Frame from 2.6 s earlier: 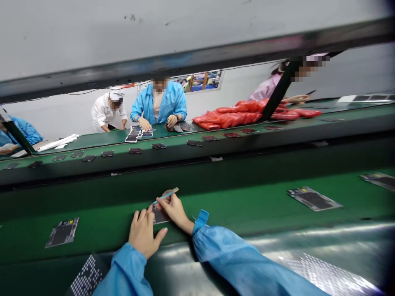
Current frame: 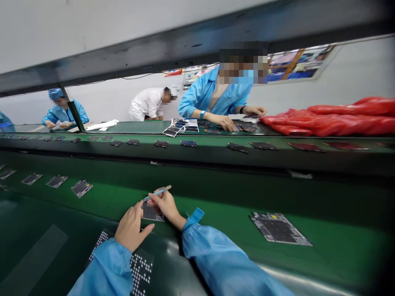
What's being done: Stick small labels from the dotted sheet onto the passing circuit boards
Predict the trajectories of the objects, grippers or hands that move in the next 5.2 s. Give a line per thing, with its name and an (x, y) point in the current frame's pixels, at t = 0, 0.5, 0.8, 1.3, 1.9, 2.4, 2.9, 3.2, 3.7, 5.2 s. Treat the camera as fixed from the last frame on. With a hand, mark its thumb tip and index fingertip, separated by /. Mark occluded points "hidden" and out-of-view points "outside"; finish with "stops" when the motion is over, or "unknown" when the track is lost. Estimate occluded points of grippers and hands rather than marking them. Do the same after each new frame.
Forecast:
light blue tweezers: (157, 193) (177, 192) (183, 260) (170, 292) (170, 287) (181, 247) (143, 189) (140, 186) (145, 189) (178, 291)
clear sheet of white dot labels: (122, 261) (122, 261) (121, 262) (119, 266) (120, 268) (118, 267) (133, 265) (133, 265) (133, 265) (117, 273)
left hand: (149, 222)/(146, 203) (158, 220)/(154, 215) (135, 284)/(134, 281) outside/(143, 292) outside/(146, 289) (133, 269)/(130, 248) (134, 208)/(123, 197) (139, 212)/(131, 201) (141, 213)/(139, 203) outside/(152, 276)
right hand: (148, 192)/(155, 192) (166, 187)/(174, 191) (172, 252)/(177, 251) (161, 294)/outside (159, 289)/outside (175, 245)/(178, 246) (133, 188)/(139, 189) (130, 182)/(136, 186) (135, 187)/(142, 190) outside

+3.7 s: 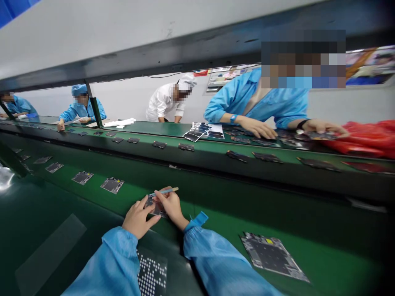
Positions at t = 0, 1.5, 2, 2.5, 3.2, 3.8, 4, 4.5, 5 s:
light blue tweezers: (164, 192) outside outside outside (190, 198) (176, 191) (178, 191) (208, 194) (208, 260)
clear sheet of white dot labels: (149, 273) (134, 276) (132, 277) (132, 277) (131, 268) (155, 270) (155, 270) (155, 270) (130, 267)
left hand: (157, 217)/(155, 206) outside/(176, 290) outside/(176, 295) outside/(176, 292) (156, 250)/(150, 225) (169, 219)/(164, 204) (175, 220)/(169, 206) (185, 218)/(177, 206) (148, 285)/(153, 262)
right hand: (154, 189)/(160, 193) outside unknown

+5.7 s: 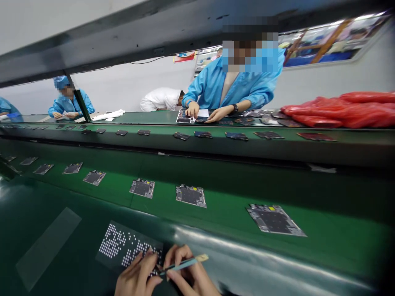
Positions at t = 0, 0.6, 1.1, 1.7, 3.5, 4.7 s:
light blue tweezers: (184, 264) (189, 235) (169, 178) (180, 180) hidden (166, 177)
clear sheet of white dot labels: (128, 251) (131, 249) (148, 241) (148, 241) (142, 244) (154, 240)
left hand: (156, 277)/(159, 252) (161, 280)/(162, 255) (161, 209)/(154, 196) (175, 203)/(168, 195) (168, 279)/(171, 263) (158, 202)/(154, 192)
right hand: (173, 267)/(174, 270) (176, 234)/(183, 235) (159, 176)/(166, 177) (171, 178)/(179, 179) unknown

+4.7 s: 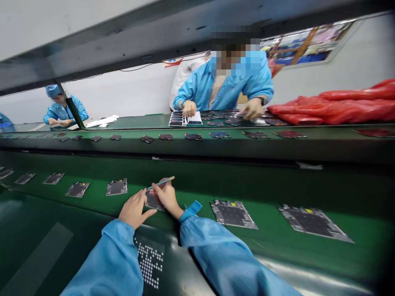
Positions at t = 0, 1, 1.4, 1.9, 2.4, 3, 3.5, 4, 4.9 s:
light blue tweezers: (160, 183) (195, 187) (194, 258) (190, 285) (188, 283) (172, 182) (178, 184) (195, 185) (185, 255)
clear sheet of white dot labels: (145, 261) (145, 261) (131, 256) (131, 259) (132, 259) (133, 255) (133, 255) (133, 255) (129, 265)
left hand: (153, 210)/(149, 199) (168, 209)/(165, 198) (153, 281)/(156, 251) (161, 294)/(160, 262) (163, 295)/(164, 263) (162, 230)/(158, 212) (166, 211)/(165, 199) (178, 209)/(174, 197) (157, 279)/(161, 257)
right hand: (152, 182)/(160, 182) (181, 180)/(189, 186) (183, 263)/(185, 259) (176, 288)/(176, 289) (176, 287)/(177, 291) (162, 180)/(170, 180) (168, 183)/(175, 183) (185, 180)/(191, 185) (176, 260)/(178, 258)

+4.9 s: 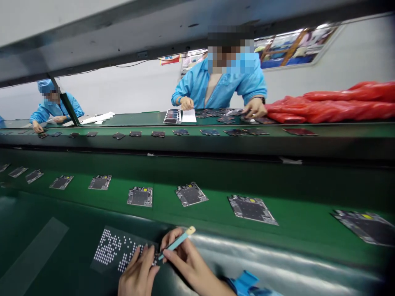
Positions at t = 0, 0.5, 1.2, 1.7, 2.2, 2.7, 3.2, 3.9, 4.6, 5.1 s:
light blue tweezers: (177, 243) (176, 249) (169, 183) (176, 186) (194, 203) (177, 239) (174, 240) (167, 179) (175, 180) (186, 220)
clear sheet of white dot labels: (123, 253) (123, 252) (122, 239) (122, 239) (122, 239) (122, 243) (121, 243) (125, 231) (125, 231) (133, 238)
left hand: (151, 266)/(154, 246) (152, 267)/(155, 256) (162, 226)/(156, 212) (170, 217)/(165, 208) (147, 223)/(147, 222) (154, 259)/(155, 248) (153, 258)/(153, 250) (156, 223)/(150, 208) (169, 207)/(164, 197) (149, 240)/(145, 220)
right hand: (168, 247)/(170, 246) (168, 254)/(168, 255) (160, 183)/(167, 183) (166, 186)/(173, 186) (182, 202)/(188, 203) (168, 242)/(170, 244) (166, 244)/(169, 248) (158, 179)/(165, 179) (166, 178)/(175, 179) (178, 216)/(182, 216)

